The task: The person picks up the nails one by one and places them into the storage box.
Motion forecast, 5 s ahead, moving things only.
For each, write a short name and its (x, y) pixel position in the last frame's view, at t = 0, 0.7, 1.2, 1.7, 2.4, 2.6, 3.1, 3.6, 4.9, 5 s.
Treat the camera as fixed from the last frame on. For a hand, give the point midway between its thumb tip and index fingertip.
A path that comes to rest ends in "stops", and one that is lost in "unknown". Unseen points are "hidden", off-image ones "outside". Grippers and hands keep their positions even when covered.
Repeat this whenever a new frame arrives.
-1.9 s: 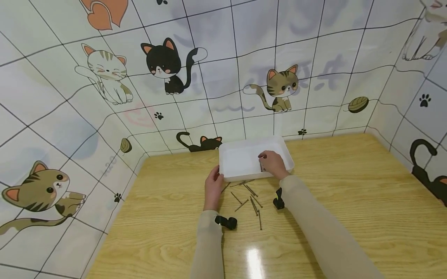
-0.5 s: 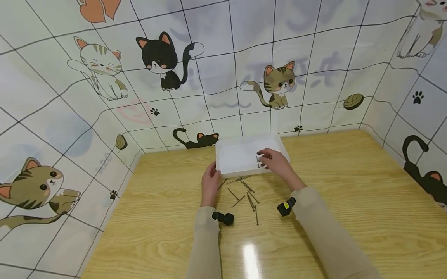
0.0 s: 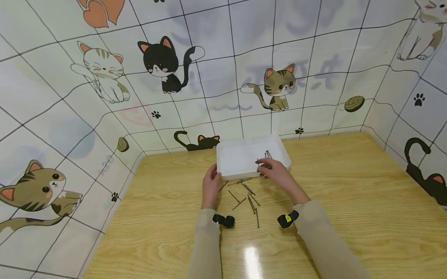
right hand: (259, 166) (259, 173) (257, 182) (255, 188) (251, 196) (252, 197) (258, 196) (261, 192) (255, 198) (256, 197)

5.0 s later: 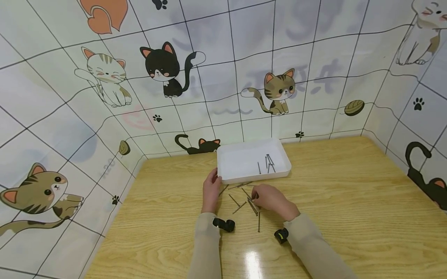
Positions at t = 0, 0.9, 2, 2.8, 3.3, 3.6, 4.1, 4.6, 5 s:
metal nail: (254, 201) (255, 200) (255, 198) (256, 196) (256, 191) (260, 171) (257, 154) (258, 153) (260, 157)
right hand: (256, 201) (258, 202) (261, 202) (259, 200) (259, 190) (261, 172) (259, 153) (259, 151) (261, 156)

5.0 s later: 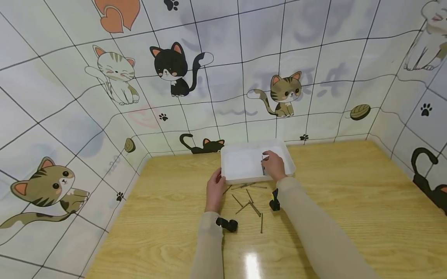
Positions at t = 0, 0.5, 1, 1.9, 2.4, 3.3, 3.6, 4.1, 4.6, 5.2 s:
right hand: (265, 158) (264, 160) (262, 164) (261, 165) (260, 165) (262, 158) (263, 164) (266, 168) (268, 171) (266, 179)

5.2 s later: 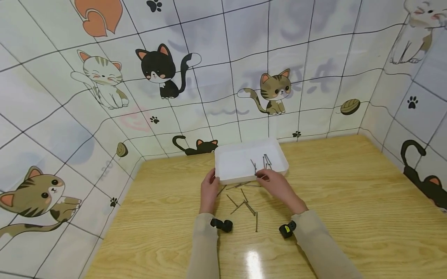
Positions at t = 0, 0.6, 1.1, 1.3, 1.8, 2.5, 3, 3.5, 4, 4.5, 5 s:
metal nail: (254, 185) (253, 186) (249, 192) (250, 196) (248, 198) (248, 199) (248, 199) (249, 200) (249, 198) (253, 196) (254, 195)
right hand: (259, 177) (257, 187) (256, 193) (256, 195) (251, 199) (252, 201) (248, 204) (251, 206) (251, 199) (256, 197) (257, 199)

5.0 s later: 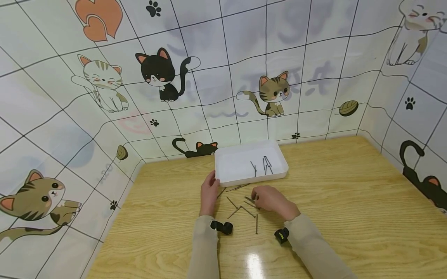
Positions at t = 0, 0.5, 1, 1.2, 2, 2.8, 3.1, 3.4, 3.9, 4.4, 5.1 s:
metal nail: (254, 197) (253, 192) (254, 186) (255, 181) (254, 165) (247, 159) (247, 161) (247, 163) (247, 167) (246, 167) (246, 171)
right hand: (257, 201) (257, 193) (256, 186) (257, 182) (256, 166) (249, 158) (249, 161) (249, 165) (249, 167) stops

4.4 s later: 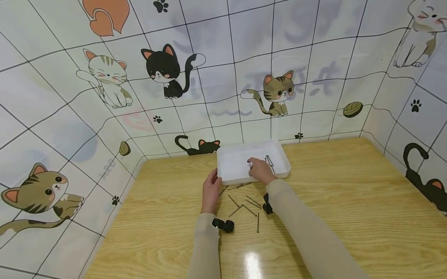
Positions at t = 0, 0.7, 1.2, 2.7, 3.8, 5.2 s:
right hand: (252, 167) (252, 168) (251, 165) (255, 168) (252, 186) (253, 205)

